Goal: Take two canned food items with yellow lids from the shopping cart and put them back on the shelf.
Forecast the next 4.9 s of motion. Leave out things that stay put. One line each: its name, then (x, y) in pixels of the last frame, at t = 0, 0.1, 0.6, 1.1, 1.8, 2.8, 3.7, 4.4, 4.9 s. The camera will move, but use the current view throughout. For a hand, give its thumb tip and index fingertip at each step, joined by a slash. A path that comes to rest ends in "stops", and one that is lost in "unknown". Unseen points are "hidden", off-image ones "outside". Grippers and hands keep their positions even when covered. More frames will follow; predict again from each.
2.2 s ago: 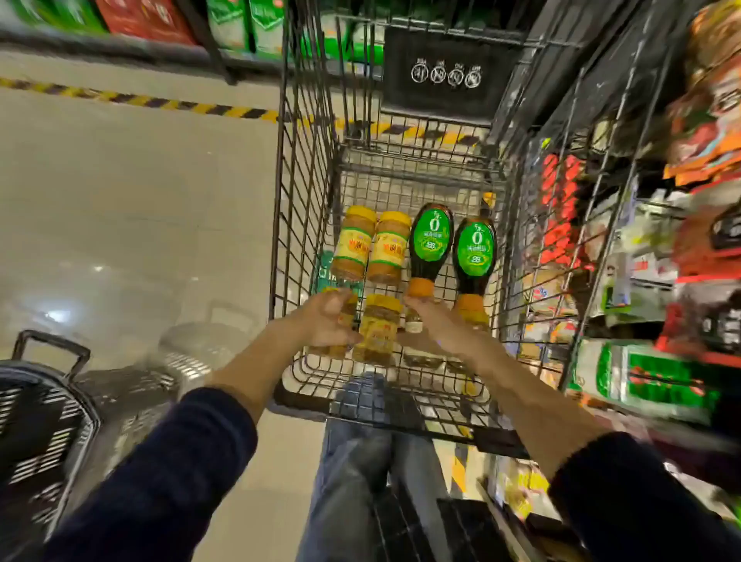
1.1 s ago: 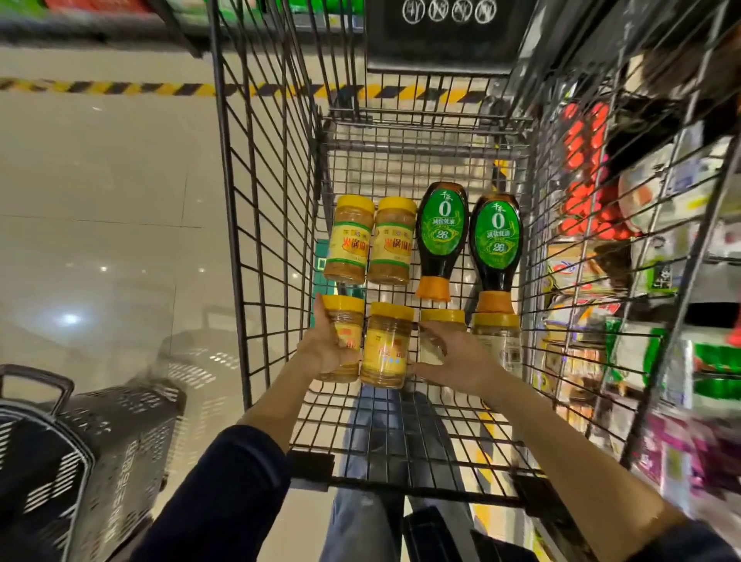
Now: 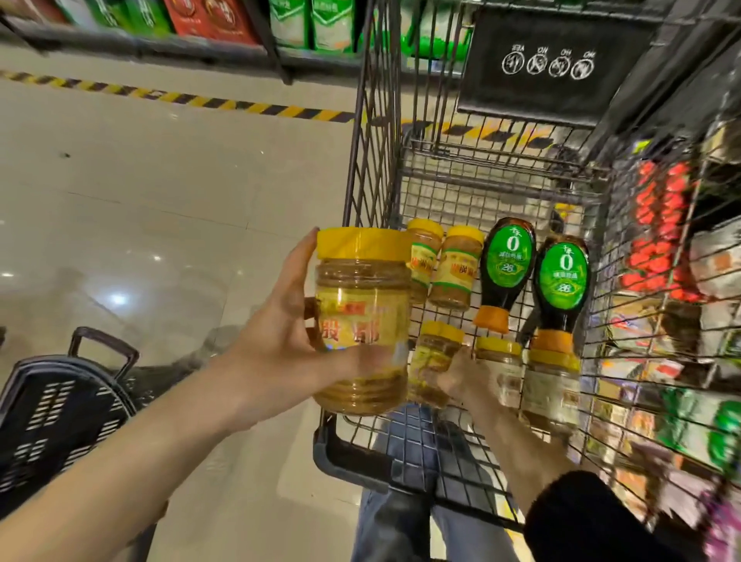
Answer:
yellow-lidded jar with yellow label: (434, 363) (430, 361) (446, 350) outside hidden hidden hidden hidden hidden
left hand: (384, 362)/(360, 228) (380, 361)/(349, 221) (396, 377)/(346, 199) unknown
right hand: (419, 372)/(455, 351) (411, 372)/(450, 348) (425, 371)/(443, 338) outside unknown

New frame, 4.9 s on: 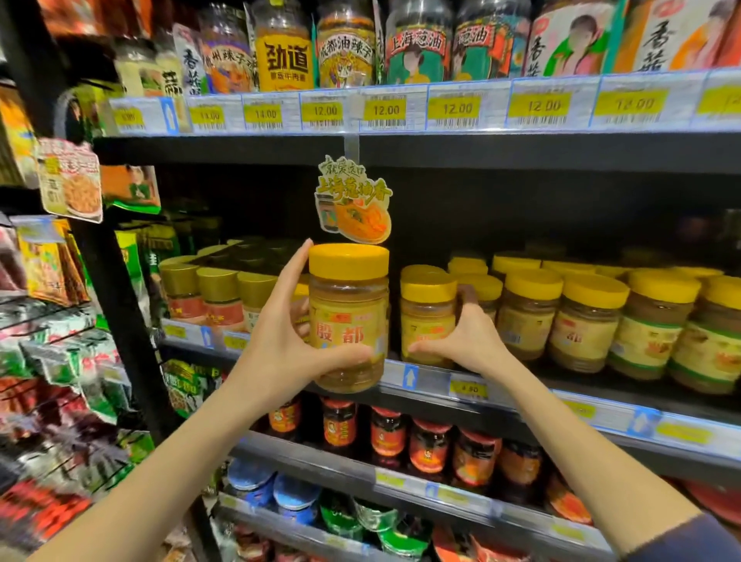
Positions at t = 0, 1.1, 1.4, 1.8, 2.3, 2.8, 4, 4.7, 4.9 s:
yellow-lidded jar with yellow label: (348, 317) (414, 326) (499, 324) (524, 317) (502, 311) (482, 328) (404, 365) hidden hidden
left hand: (372, 355)/(322, 235) (443, 366)/(391, 251) (521, 366)/(467, 251) (552, 358)/(494, 254) (429, 390)/(419, 344) (398, 396)/(389, 368) (17, 520)/(40, 447) outside outside
right hand: (407, 346)/(444, 293) (471, 290)/(484, 237) (498, 289)/(495, 250) (504, 281)/(513, 260) (489, 283)/(501, 246) (470, 317)/(487, 271) (108, 483)/(104, 404) outside outside

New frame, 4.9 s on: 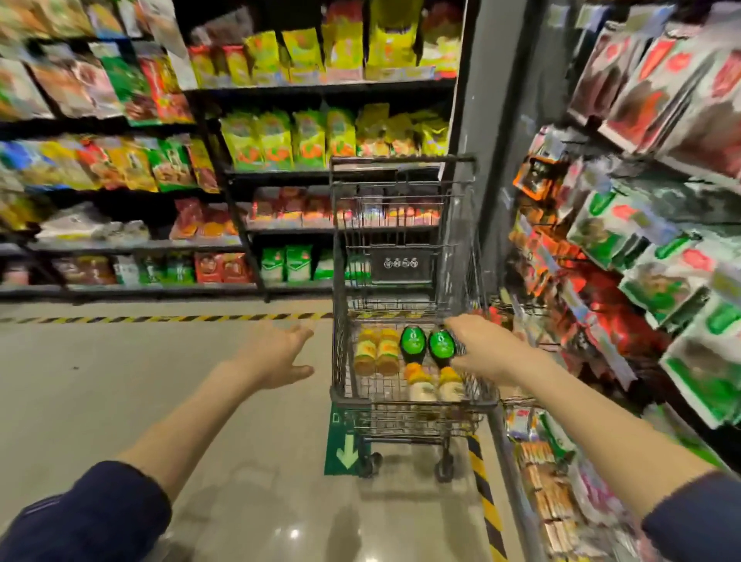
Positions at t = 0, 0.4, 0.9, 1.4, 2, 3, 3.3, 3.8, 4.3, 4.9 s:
yellow-lidded jar with cream label: (421, 388) (421, 388) (421, 388) (423, 391) (411, 383) (404, 344) (412, 294) (526, 196) outside hidden
yellow-lidded jar with cream label: (452, 387) (452, 387) (452, 387) (450, 385) (454, 407) (440, 392) (450, 329) (587, 239) outside hidden
left hand: (317, 366)/(311, 326) (362, 342)/(354, 315) (405, 368)/(399, 359) (440, 398)/(417, 385) (421, 392)/(408, 379) (413, 349)/(401, 341) (422, 300)/(409, 287) (524, 211)/(528, 183) outside unknown
right hand: (449, 361)/(446, 319) (449, 333)/(448, 309) (447, 345)/(450, 327) (447, 366)/(449, 351) (453, 386)/(456, 381) (426, 378)/(437, 378) (438, 314)/(446, 314) (558, 238)/(594, 216) outside unknown

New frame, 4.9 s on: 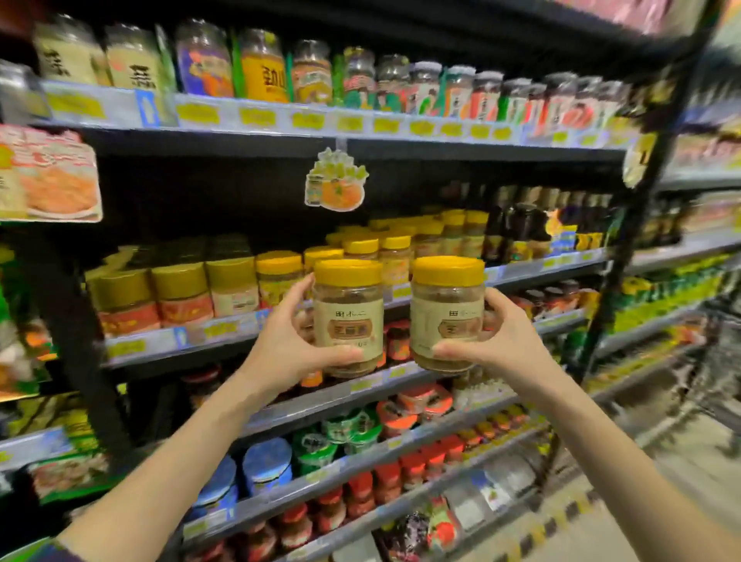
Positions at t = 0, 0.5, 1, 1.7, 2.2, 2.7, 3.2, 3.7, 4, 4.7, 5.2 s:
yellow-lidded jar with cream label: (348, 317) (480, 273) (508, 247) (484, 249) (440, 244) (428, 243) (434, 250) (463, 236) (483, 231) (474, 227) (458, 253)
yellow-lidded jar with cream label: (447, 313) (556, 274) (567, 245) (487, 235) (429, 249) (420, 258) stops
left hand: (356, 359)/(316, 271) (490, 303)/(466, 239) (525, 266)/(494, 218) (506, 265)/(455, 228) (459, 263)/(409, 221) (445, 262)/(397, 220) (447, 269)/(408, 229) (478, 255)/(439, 215) (489, 251)/(456, 210) (464, 261)/(436, 250) (437, 286)/(414, 285)
right hand: (429, 354)/(443, 297) (544, 301)/(560, 262) (561, 263)/(569, 230) (496, 254)/(482, 225) (435, 263)/(428, 236) (426, 278)/(425, 267) (435, 270)/(416, 268) (497, 214)/(454, 209) (499, 215)/(463, 211) (473, 220)/(462, 205) (456, 249)/(442, 230)

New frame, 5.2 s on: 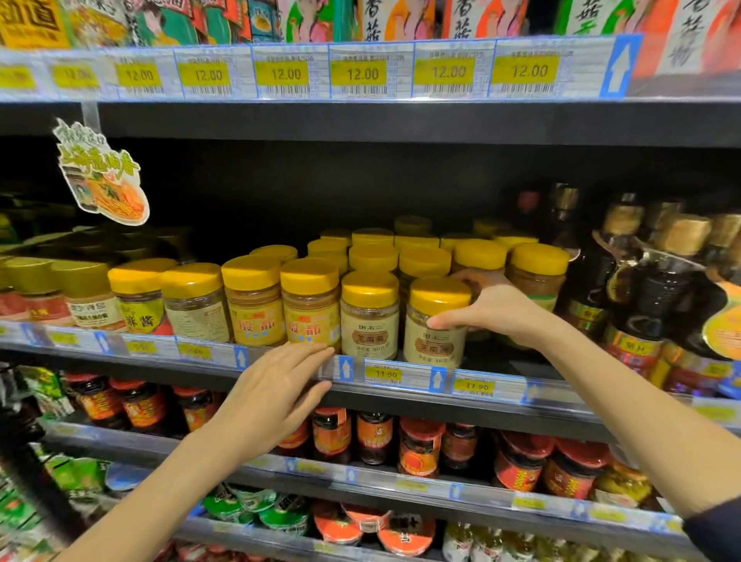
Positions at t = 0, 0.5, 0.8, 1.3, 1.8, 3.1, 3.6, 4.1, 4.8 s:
yellow-lidded jar with cream label: (437, 324) (431, 322) (433, 323) (419, 329) stops
left hand: (331, 379)/(328, 358) (330, 397)/(330, 353) (324, 398)/(325, 336) outside unknown
right hand: (424, 318)/(435, 272) (421, 320)/(434, 271) (425, 324)/(436, 259) outside/(159, 478) outside outside outside outside outside

